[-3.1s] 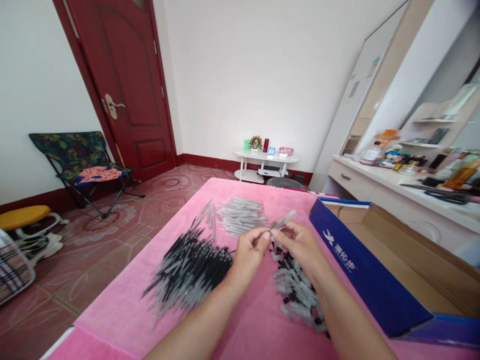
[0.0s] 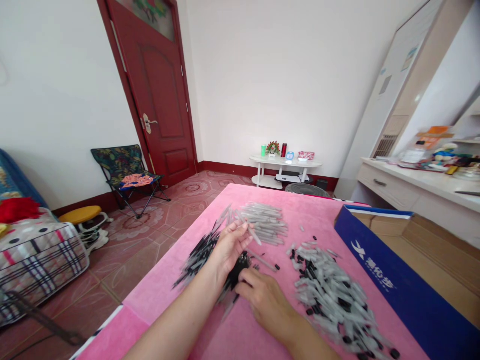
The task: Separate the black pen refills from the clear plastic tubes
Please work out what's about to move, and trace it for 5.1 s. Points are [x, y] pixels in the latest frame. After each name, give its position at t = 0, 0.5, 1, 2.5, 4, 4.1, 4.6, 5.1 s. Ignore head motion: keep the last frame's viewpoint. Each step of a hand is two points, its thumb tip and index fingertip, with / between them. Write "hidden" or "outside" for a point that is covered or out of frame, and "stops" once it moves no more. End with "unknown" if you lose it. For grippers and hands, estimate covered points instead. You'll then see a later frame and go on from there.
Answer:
clear plastic pen tube: [252, 233] [249, 237] [270, 247] [272, 262] [278, 263] stops
black pen refill: hidden [290, 243] [312, 230] hidden hidden hidden hidden hidden
left hand: [248, 226]/[248, 221] [255, 240]/[259, 231] [269, 254]/[278, 247] [275, 267]/[282, 261] stops
right hand: [242, 291]/[237, 296] [293, 249]/[297, 234] [313, 231]/[317, 226] [300, 262]/[296, 264] [301, 249]/[296, 246] [299, 250]/[296, 250] [295, 251]/[291, 252] [295, 251]/[292, 253]

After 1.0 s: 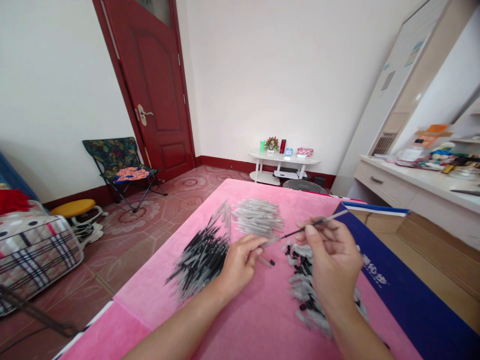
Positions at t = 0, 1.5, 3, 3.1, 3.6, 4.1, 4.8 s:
clear plastic pen tube: [265, 243] [267, 258] [273, 259] stops
left hand: [264, 250]/[274, 243] [270, 263]/[277, 257] stops
right hand: [311, 228]/[314, 223] [295, 258]/[292, 260] [297, 246]/[292, 242] [295, 246]/[292, 246] [291, 247]/[287, 248] [291, 248]/[288, 249] [287, 242]/[295, 258]

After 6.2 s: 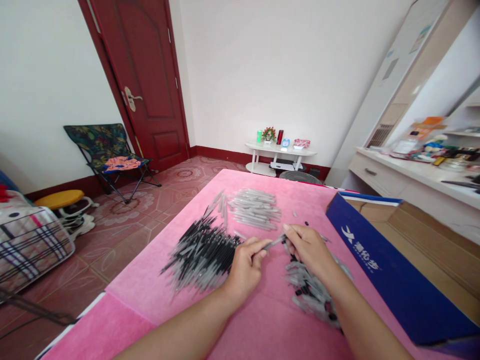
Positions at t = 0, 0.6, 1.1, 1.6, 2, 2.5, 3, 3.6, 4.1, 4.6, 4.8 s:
clear plastic pen tube: [271, 245] [271, 246] [255, 235] [247, 236] [244, 231] [246, 233] [246, 235] [254, 238] [397, 198] hidden hidden
clear pen cap: hidden hidden hidden [285, 231] [272, 237] [272, 241] [269, 242] hidden hidden hidden hidden
left hand: [265, 251]/[276, 244] [267, 252]/[276, 246] [258, 238]/[261, 236] [249, 231]/[248, 230] [242, 227]/[241, 225] [245, 230]/[243, 229] [247, 233]/[242, 235] [255, 236]/[252, 235] [263, 240]/[266, 234] [253, 232]/[261, 232] [240, 221]/[248, 221]
right hand: [285, 227]/[289, 246] [288, 233]/[293, 247] [298, 266]/[284, 265] [282, 234]/[280, 233] [268, 239]/[272, 239] [265, 239]/[271, 241] [268, 243]/[272, 247] [269, 247]/[271, 249] [397, 212]/[408, 219] [359, 231]/[362, 236] [290, 240]/[289, 241]

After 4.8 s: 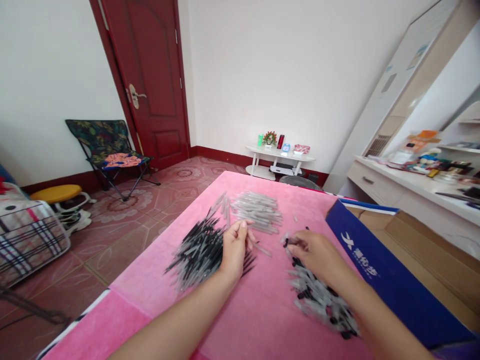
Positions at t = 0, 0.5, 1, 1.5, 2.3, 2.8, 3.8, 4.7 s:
clear plastic pen tube: hidden hidden [258, 235] [223, 213] [224, 212] [221, 213] [241, 231] [242, 228]
left hand: [246, 224]/[254, 223] [246, 223]/[255, 226] [258, 226]/[259, 236] [234, 212]/[237, 221] [237, 214]/[239, 222] [232, 213]/[235, 219] [251, 225]/[252, 226] [246, 225]/[247, 224]
right hand: [294, 244]/[292, 245] [283, 239]/[280, 238] [268, 238]/[265, 238] [263, 247]/[257, 250] [263, 242]/[259, 243] [292, 229]/[288, 228] [290, 219]/[289, 211] [290, 240]/[288, 241]

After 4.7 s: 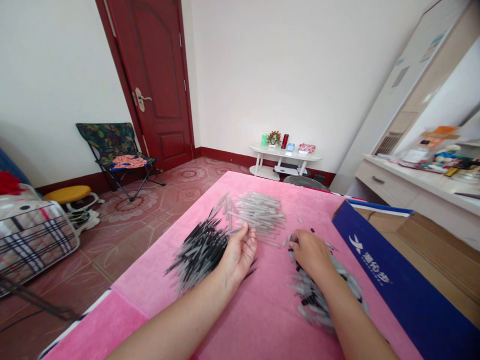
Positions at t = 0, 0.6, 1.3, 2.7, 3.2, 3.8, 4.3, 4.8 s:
clear plastic pen tube: [243, 229] [243, 229] [246, 231] [250, 231] stops
left hand: [248, 226]/[248, 226] [249, 226]/[249, 227] [252, 227]/[255, 232] stops
right hand: [293, 243]/[292, 243] [276, 232]/[273, 230] [272, 234]/[273, 229] [275, 230]/[277, 248] [272, 232]/[274, 246] [273, 232]/[275, 248] [270, 236]/[275, 248] [303, 290]/[302, 280]

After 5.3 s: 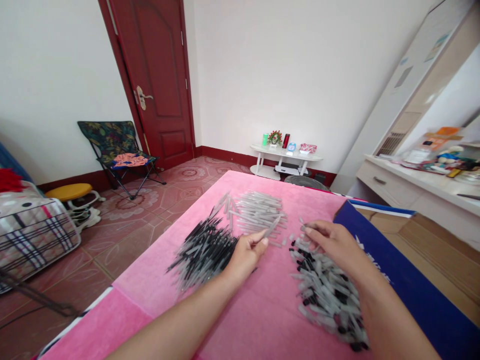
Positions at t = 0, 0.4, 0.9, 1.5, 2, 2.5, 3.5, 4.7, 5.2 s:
clear plastic pen tube: [266, 233] [275, 244] [277, 248] [276, 251] [298, 227] [443, 274] hidden hidden hidden
clear plastic pen tube: hidden hidden hidden hidden hidden hidden hidden [231, 206] [248, 222]
clear pen cap: [305, 227] [306, 228] [298, 238] [292, 243] hidden hidden hidden hidden hidden
left hand: [271, 240]/[275, 232] [278, 250]/[285, 242] [280, 254]/[287, 254] [273, 255]/[282, 258] [266, 232]/[272, 230] [247, 250]/[243, 249] [238, 256]/[239, 253] [242, 209]/[244, 213] [250, 217]/[252, 218]
right hand: [305, 235]/[301, 237] [304, 229]/[301, 230] [297, 238]/[295, 241] [291, 242]/[291, 246] [321, 219]/[321, 221] [463, 272]/[475, 282] [276, 246]/[275, 245] [247, 268]/[243, 274] [288, 222]/[290, 216]

